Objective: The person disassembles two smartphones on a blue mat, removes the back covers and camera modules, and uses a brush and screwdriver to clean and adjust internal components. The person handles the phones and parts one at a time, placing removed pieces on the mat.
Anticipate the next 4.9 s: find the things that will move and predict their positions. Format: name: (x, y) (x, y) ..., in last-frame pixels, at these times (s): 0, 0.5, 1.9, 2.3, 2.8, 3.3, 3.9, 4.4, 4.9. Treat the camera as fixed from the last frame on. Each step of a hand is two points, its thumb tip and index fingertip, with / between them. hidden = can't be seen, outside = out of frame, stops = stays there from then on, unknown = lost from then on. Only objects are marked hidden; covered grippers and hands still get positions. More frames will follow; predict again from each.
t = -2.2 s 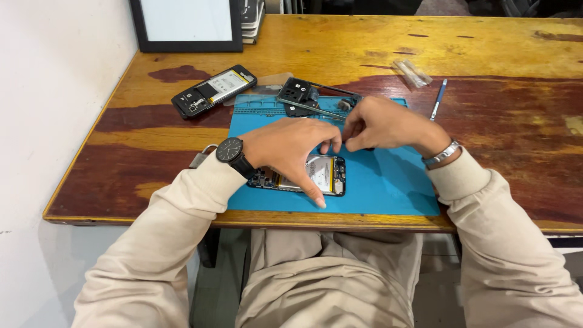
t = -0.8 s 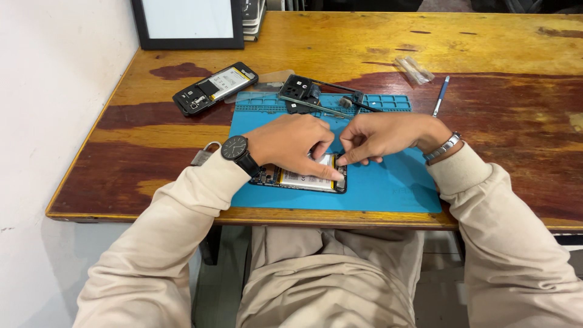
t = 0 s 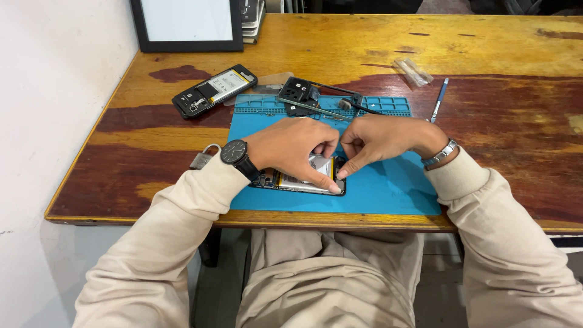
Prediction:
black cleaning brush: (366, 110) (366, 110) (386, 116) (389, 111) (381, 151) (375, 167) (375, 158) (374, 144) (369, 145)
left hand: (333, 195)/(315, 157) (325, 198)/(326, 157) (341, 195)/(331, 162) (338, 196)/(327, 162) (325, 198)/(331, 162) (324, 208)/(329, 161) (334, 190)/(326, 162) (334, 192)/(325, 163) (332, 194)/(327, 161)
right hand: (343, 179)/(365, 164) (338, 190)/(365, 166) (369, 105)/(376, 99) (370, 108)/(376, 103) (364, 170)/(378, 164) (365, 179)/(376, 173) (373, 171)/(379, 162) (367, 159)/(372, 152) (359, 167)/(366, 159)

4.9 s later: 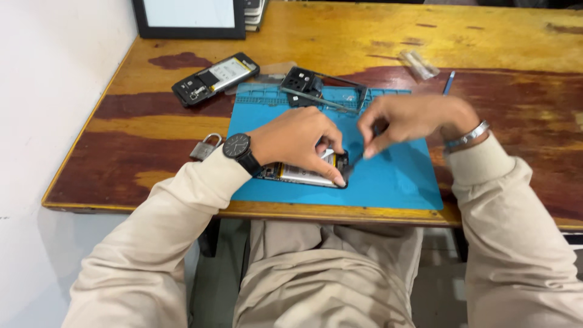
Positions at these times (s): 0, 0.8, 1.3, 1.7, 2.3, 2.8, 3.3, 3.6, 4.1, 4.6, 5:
black cleaning brush: (375, 138) (314, 159) (314, 138) (377, 85) hidden hidden (400, 98) stops
phone rear housing frame: (324, 90) (324, 90) (324, 90) (324, 90) (322, 94) (315, 91) (307, 117) (308, 114) (305, 120) (310, 126) (311, 125)
left hand: (337, 188)/(331, 154) (292, 117)/(287, 113) (292, 126)/(286, 119) (294, 122)/(282, 117) (282, 85)/(273, 86) (285, 70)/(276, 71) (285, 77)/(294, 110) (291, 97)/(297, 121) (287, 135)/(299, 111) (295, 146)/(307, 108) (295, 146)/(307, 110)
right hand: (365, 161)/(371, 153) (318, 166)/(303, 157) (314, 145)/(298, 135) (375, 93)/(371, 83) (337, 119)/(347, 83) (337, 103)/(340, 83) (344, 91)/(337, 123) (345, 98)/(337, 124) (341, 130)/(337, 120) (316, 159)/(308, 143) (319, 153)/(311, 145)

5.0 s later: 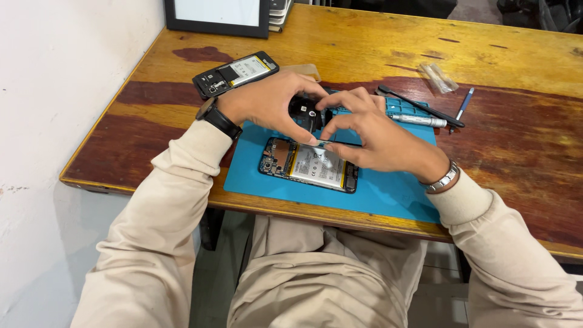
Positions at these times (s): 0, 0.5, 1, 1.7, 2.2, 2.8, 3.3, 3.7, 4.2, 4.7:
opened smartphone with exposed battery and circuit board: (309, 165) (309, 165) (309, 165) (309, 165) (309, 165) (314, 158) (315, 160) stops
phone rear housing frame: (329, 125) (329, 124) (327, 140) (312, 157) (312, 156) (314, 157) (316, 159) stops
left hand: (310, 145)/(325, 110) (310, 145)/(324, 111) (293, 160)/(311, 113) (281, 182)/(301, 139) (282, 186)/(296, 137) (285, 180)/(297, 135) (287, 188)/(302, 139) (288, 187)/(299, 137) stops
right hand: (334, 154)/(326, 146) (330, 157)/(325, 147) (352, 186)/(349, 106) (345, 195)/(341, 144) (346, 195)/(342, 144) (349, 195)/(350, 147) (351, 198)/(350, 148) (351, 201)/(351, 143) (358, 150)/(351, 157) (358, 173)/(349, 162)

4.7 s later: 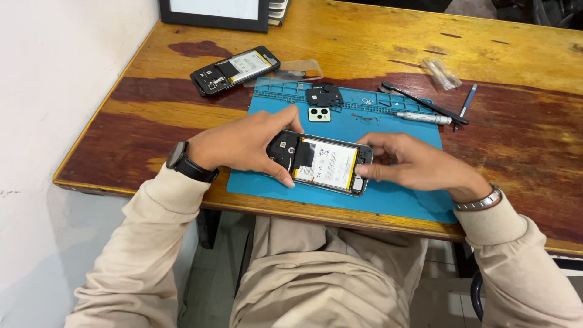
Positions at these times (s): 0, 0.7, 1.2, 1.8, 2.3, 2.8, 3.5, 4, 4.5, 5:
opened smartphone with exposed battery and circuit board: (320, 162) (316, 146) (314, 148) (314, 129) (322, 129) (327, 137) (346, 136) (350, 145) (352, 146) (358, 110)
phone rear housing frame: (320, 162) (316, 146) (313, 147) (312, 129) (320, 129) (325, 137) (342, 136) (348, 145) (351, 147) (357, 110)
left hand: (291, 187)/(296, 134) (292, 178)/(285, 127) (283, 161)/(288, 124) (268, 108)/(271, 120) (285, 111)/(286, 125) (293, 118)/(296, 129) (333, 114)/(328, 127) (356, 115)/(345, 136) (360, 117)/(354, 141) (320, 67)/(328, 93)
right hand: (359, 173)/(349, 162) (365, 166)/(352, 121) (358, 175)/(348, 126) (367, 153)/(357, 95) (372, 138)/(358, 114) (375, 122)/(365, 131) (388, 107)/(381, 127) (387, 108)/(376, 125) (390, 108)/(378, 123) (412, 90)/(391, 108)

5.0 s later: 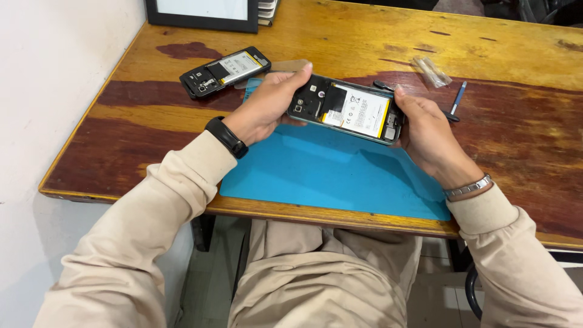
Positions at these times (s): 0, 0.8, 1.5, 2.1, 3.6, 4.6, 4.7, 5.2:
opened smartphone with exposed battery and circuit board: (346, 109) (348, 92) (345, 93) (344, 99) (311, 158) (306, 163) stops
phone rear housing frame: (346, 109) (348, 92) (345, 93) (344, 99) (311, 158) (306, 163) stops
left hand: (308, 67)/(317, 92) (313, 71)/(323, 92) (328, 111)/(321, 98) (328, 118)/(317, 89) (284, 187)/(279, 133) (327, 183)/(324, 141) (327, 184)/(323, 142) (341, 181)/(343, 144)
right hand: (399, 88)/(380, 106) (386, 100)/(382, 118) (405, 87)/(383, 111) (385, 99)/(382, 119) (343, 169)/(353, 152) (353, 192)/(348, 148) (352, 193)/(346, 146) (357, 179)/(346, 144)

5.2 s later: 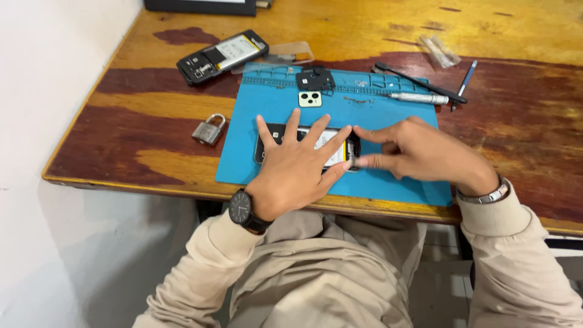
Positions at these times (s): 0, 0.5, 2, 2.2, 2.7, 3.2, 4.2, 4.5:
left hand: (345, 167)/(347, 129) (347, 171)/(344, 131) (345, 176)/(345, 140) (341, 169)/(343, 139) (283, 161)/(282, 128) (279, 176)/(279, 133) (290, 163)/(277, 105) (280, 156)/(267, 116)
right hand: (361, 165)/(349, 129) (361, 152)/(360, 141) (354, 179)/(350, 134) (355, 176)/(353, 134) (350, 186)/(347, 133) (353, 191)/(347, 135) (400, 107)/(401, 95) (408, 92)/(408, 82)

